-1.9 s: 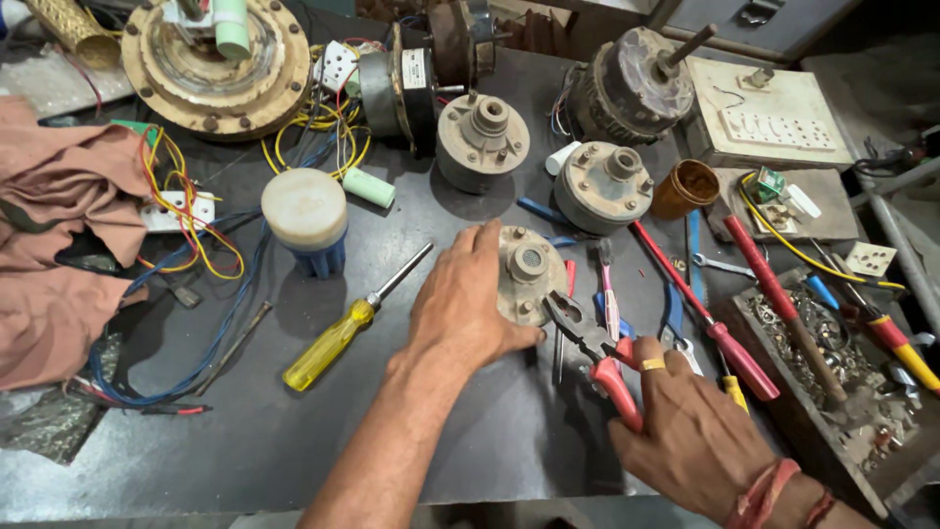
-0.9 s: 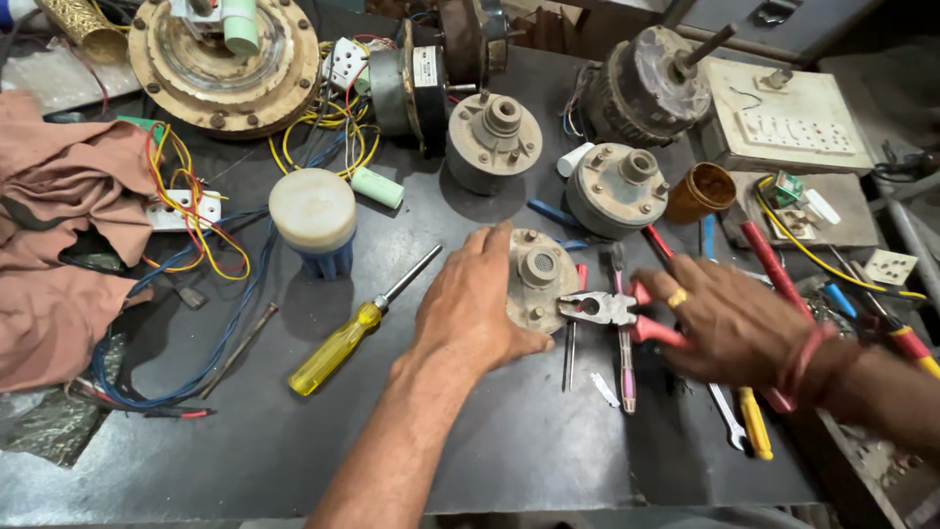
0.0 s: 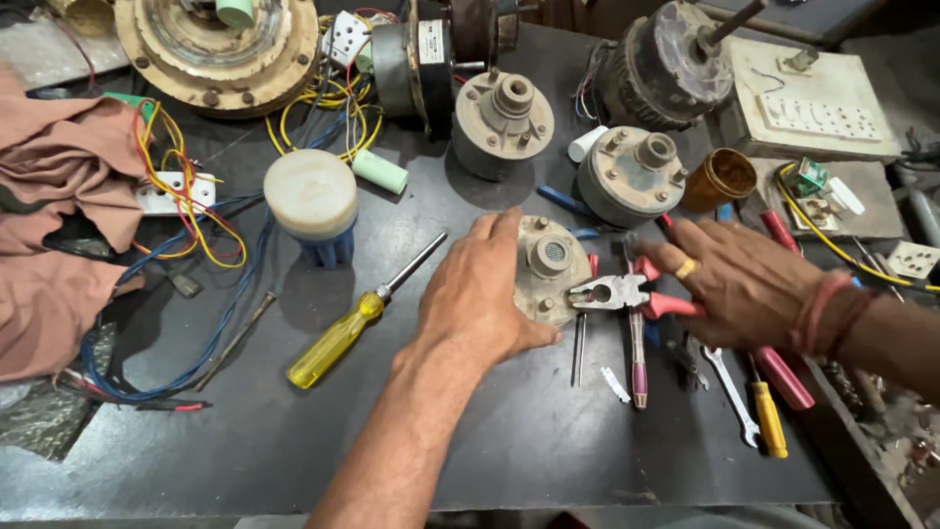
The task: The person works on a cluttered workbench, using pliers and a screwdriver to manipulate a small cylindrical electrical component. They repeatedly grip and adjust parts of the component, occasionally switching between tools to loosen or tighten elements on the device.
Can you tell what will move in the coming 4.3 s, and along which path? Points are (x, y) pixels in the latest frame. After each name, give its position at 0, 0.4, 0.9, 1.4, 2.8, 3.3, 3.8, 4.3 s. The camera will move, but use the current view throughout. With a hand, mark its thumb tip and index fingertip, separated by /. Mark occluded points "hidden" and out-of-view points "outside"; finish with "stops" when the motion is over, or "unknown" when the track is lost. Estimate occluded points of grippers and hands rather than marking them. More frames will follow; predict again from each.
dusty round horn driver unit with mesh opening: (546, 273) (546, 270) (549, 274) (547, 273) (541, 261) (546, 287) (540, 294) (540, 294)
red-handled combination pliers: (636, 294) (628, 339) (642, 297) (639, 323) (610, 345) (712, 329) (681, 315) (644, 300)
left hand: (553, 342)/(507, 200) (549, 337)/(510, 203) (554, 343)/(513, 203) (553, 342)/(508, 203) (549, 330)/(509, 198) (555, 365)/(525, 205) (540, 360)/(540, 225) (542, 366)/(543, 224)
right hand: (673, 318)/(645, 244) (646, 408)/(653, 333) (675, 319)/(639, 246) (676, 380)/(659, 304) (623, 423)/(648, 346) (704, 400)/(705, 356) (724, 345)/(692, 280) (699, 314)/(662, 248)

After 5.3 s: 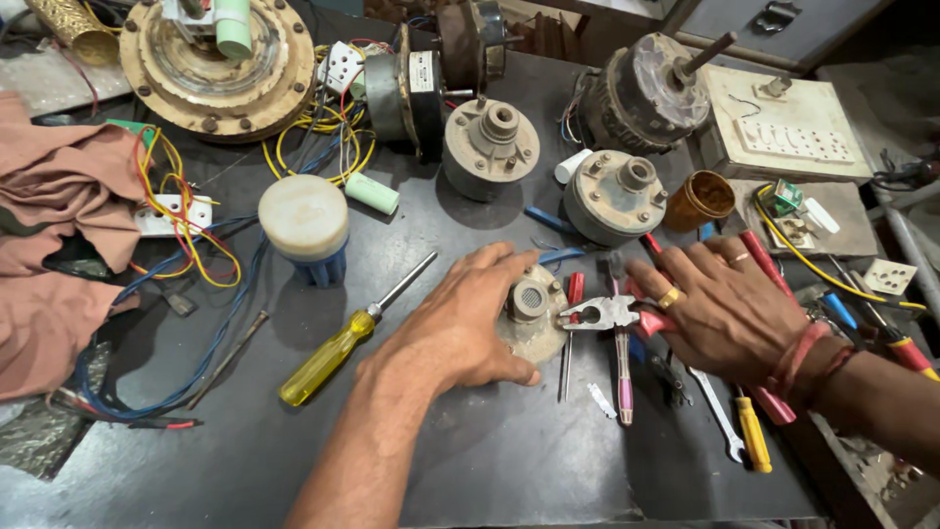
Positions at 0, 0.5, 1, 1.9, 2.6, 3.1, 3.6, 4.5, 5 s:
red-handled combination pliers: (632, 313) (632, 333) (627, 330) (629, 314) (623, 352) (615, 323) (624, 334) (610, 364) (626, 313)
right hand: (655, 325)/(626, 262) (647, 358)/(644, 310) (647, 354)/(635, 300) (656, 334)/(626, 267) (640, 398)/(645, 342) (629, 346)/(615, 283) (641, 363)/(631, 312) (619, 417)/(637, 363) (650, 331)/(627, 279)

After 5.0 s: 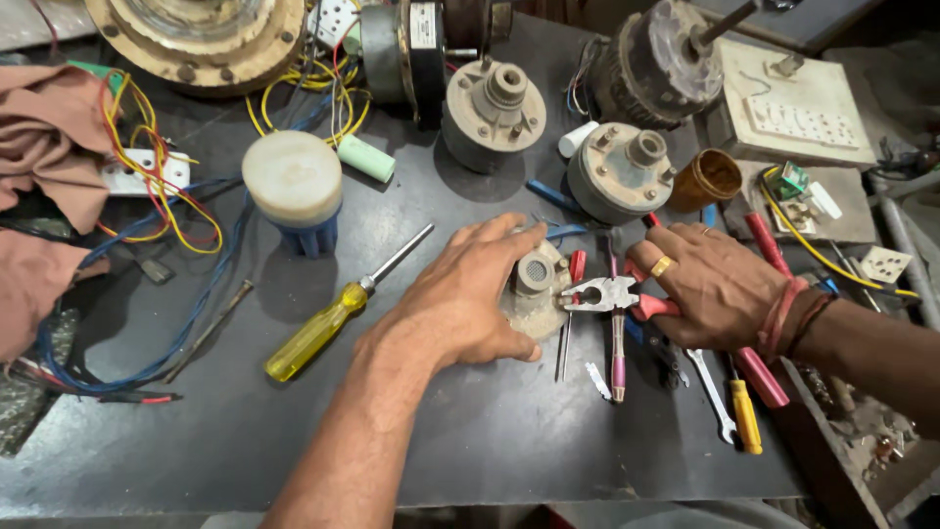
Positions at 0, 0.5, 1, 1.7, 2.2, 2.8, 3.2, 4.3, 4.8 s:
red-handled combination pliers: (629, 295) (630, 326) (653, 356) (651, 320) hidden hidden hidden hidden hidden
small red screwdriver: (574, 287) (574, 287) (574, 287) (574, 287) (608, 236) (653, 215) (644, 221) (636, 227) (639, 228)
left hand: (530, 360)/(538, 221) (530, 359)/(532, 223) (516, 358)/(514, 208) (514, 353)/(529, 206) (510, 354)/(523, 205) (523, 358)/(525, 206) stops
right hand: (652, 313)/(632, 259) (640, 370)/(645, 310) (663, 410)/(690, 336) (638, 344)/(684, 311) (595, 255)/(608, 219) (642, 227)/(698, 165) (639, 232)/(696, 174) (636, 234)/(675, 185) (636, 232)/(680, 189)

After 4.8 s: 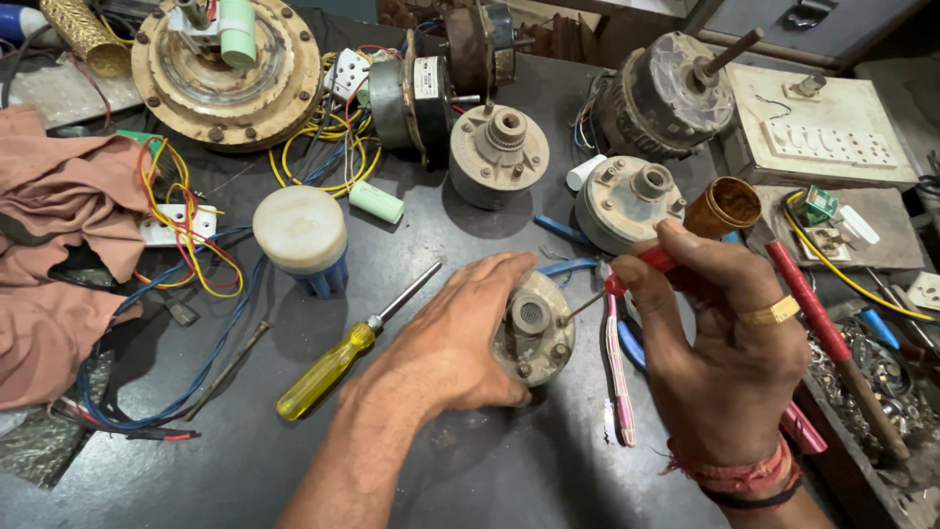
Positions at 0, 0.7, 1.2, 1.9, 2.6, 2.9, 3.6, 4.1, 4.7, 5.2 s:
dusty round horn driver unit with mesh opening: (530, 329) (531, 326) (531, 327) (531, 329) (527, 330) (530, 329) (543, 348) stops
small red screwdriver: (621, 279) (625, 284) (595, 333) (583, 343) (570, 343) (580, 351) (640, 270) (623, 274) (606, 263) (598, 262)
left hand: (523, 400)/(526, 249) (535, 405)/(497, 260) (534, 415)/(500, 262) (535, 417)/(500, 267) (534, 414)/(501, 271) (530, 413)/(501, 271) (511, 420)/(532, 271) (511, 421)/(532, 271) (506, 416)/(528, 271) (506, 414)/(526, 274)
right hand: (632, 276)/(672, 233) (647, 281)/(689, 246) (614, 327)/(667, 285) (596, 345)/(627, 286) (584, 365)/(603, 288) (580, 357)/(624, 292) (656, 267)/(694, 201) (635, 278)/(666, 211) (622, 269)/(636, 194) (612, 253)/(627, 187)

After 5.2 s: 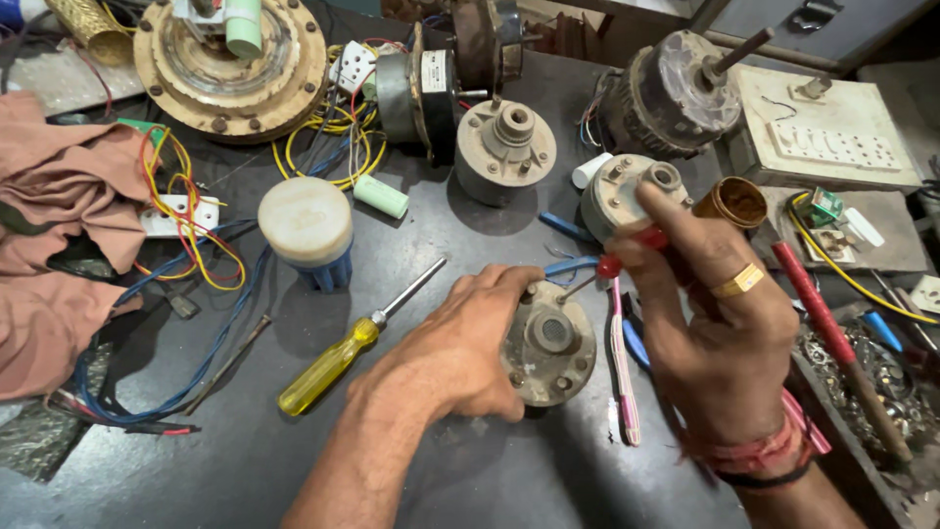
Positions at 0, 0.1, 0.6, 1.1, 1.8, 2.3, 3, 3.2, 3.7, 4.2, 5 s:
small red screwdriver: (614, 263) (616, 268) (616, 272) (619, 267) (610, 256) (617, 259) (623, 269) (615, 268) (616, 263) (630, 265) (643, 273)
left hand: (511, 415)/(533, 274) (513, 416)/(535, 273) (515, 418)/(539, 271) (514, 416)/(537, 274) (551, 422)/(530, 271) (557, 422)/(532, 275) (564, 406)/(531, 274) (563, 405)/(531, 273) (557, 410)/(532, 268) (581, 378)/(532, 272) (583, 387)/(535, 270)
right hand: (627, 254)/(645, 188) (624, 248)/(643, 184) (622, 250)/(634, 190) (629, 248)/(643, 185) (620, 252)/(636, 181) (630, 250)/(641, 185) (625, 251)/(639, 187) (625, 257)/(637, 194) (627, 255)/(637, 186) (642, 251)/(651, 188) (666, 237)/(678, 194)

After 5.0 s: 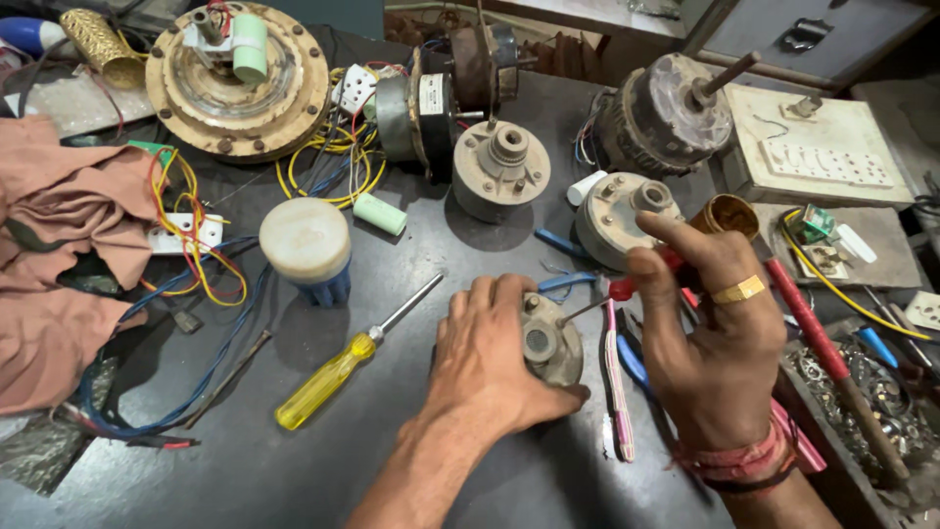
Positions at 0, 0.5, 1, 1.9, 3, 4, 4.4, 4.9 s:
dusty round horn driver unit with mesh opening: (538, 350) (537, 350) (537, 350) (513, 344) (504, 339) stops
small red screwdriver: (626, 287) (622, 336) (656, 307) (640, 338) (622, 351) (605, 337) (585, 342) (585, 340)
small metal screw: (561, 323) (562, 328) (595, 294) (576, 333) (547, 330) (533, 315) stops
left hand: (574, 397)/(527, 282) (564, 410)/(522, 286) (556, 417)/(528, 285) (519, 400)/(522, 266) (520, 383)/(506, 260) (531, 383)/(505, 263) stops
right hand: (647, 251)/(657, 210) (571, 340)/(569, 319) (604, 305)/(602, 288) (587, 351)/(578, 329) (566, 352)/(560, 337) (552, 331)/(547, 315) (545, 337)/(539, 305) (536, 329)/(539, 307)

